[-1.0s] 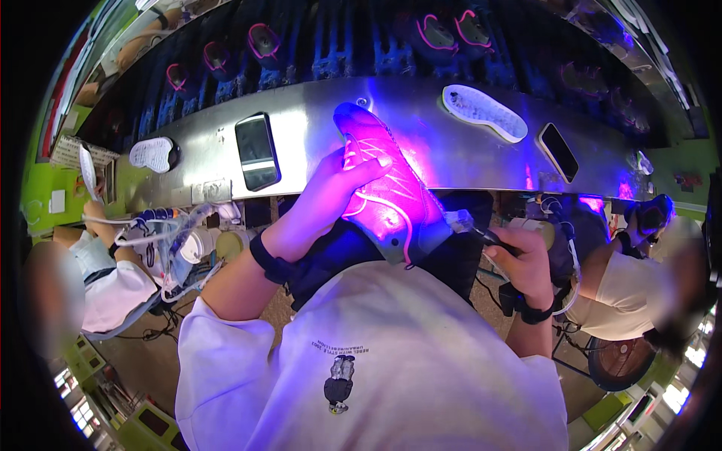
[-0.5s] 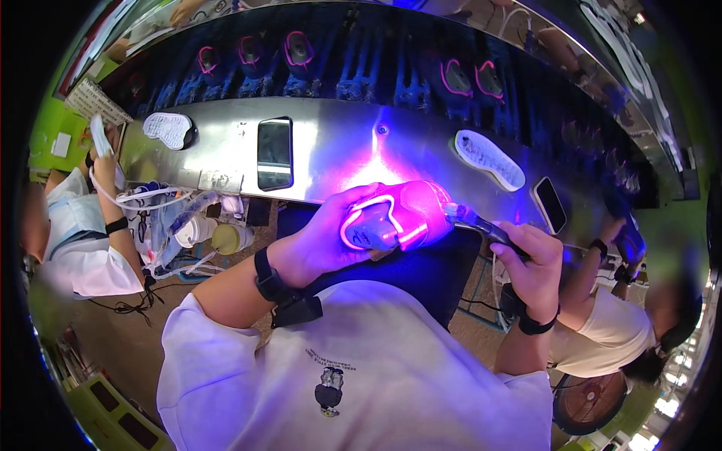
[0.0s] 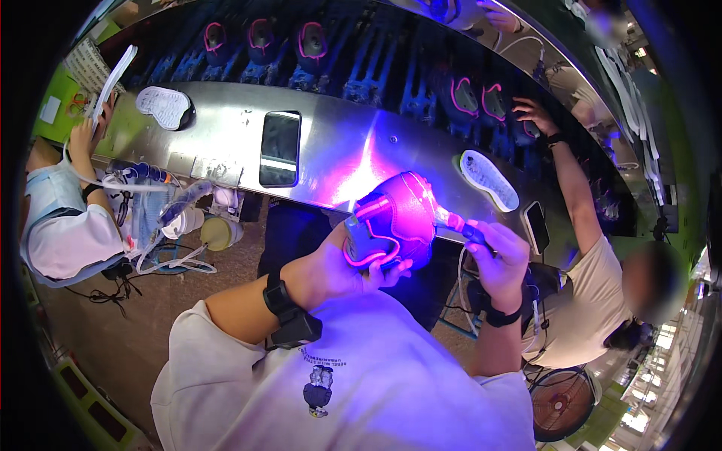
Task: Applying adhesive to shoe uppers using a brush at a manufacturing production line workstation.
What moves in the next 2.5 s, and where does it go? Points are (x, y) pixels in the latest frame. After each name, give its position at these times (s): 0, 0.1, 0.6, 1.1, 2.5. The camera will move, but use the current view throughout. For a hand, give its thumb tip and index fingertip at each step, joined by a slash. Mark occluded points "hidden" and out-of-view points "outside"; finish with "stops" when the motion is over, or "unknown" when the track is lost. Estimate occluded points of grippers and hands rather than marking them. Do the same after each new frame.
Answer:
grey shoe upper with pink laces: (395, 220) (398, 224) (413, 168) (430, 218) hidden
black-handled adhesive brush: (463, 228) (461, 236) (481, 225) (497, 261) (512, 242)
left hand: (367, 208)/(411, 235) (372, 210)/(414, 238) (412, 213)/(406, 146) (406, 214)/(439, 225) (426, 51)/(422, 35)
right hand: (464, 246)/(470, 222) (457, 253)/(464, 231) (476, 246)/(480, 230) (496, 281)/(507, 253) (501, 253)/(504, 241)

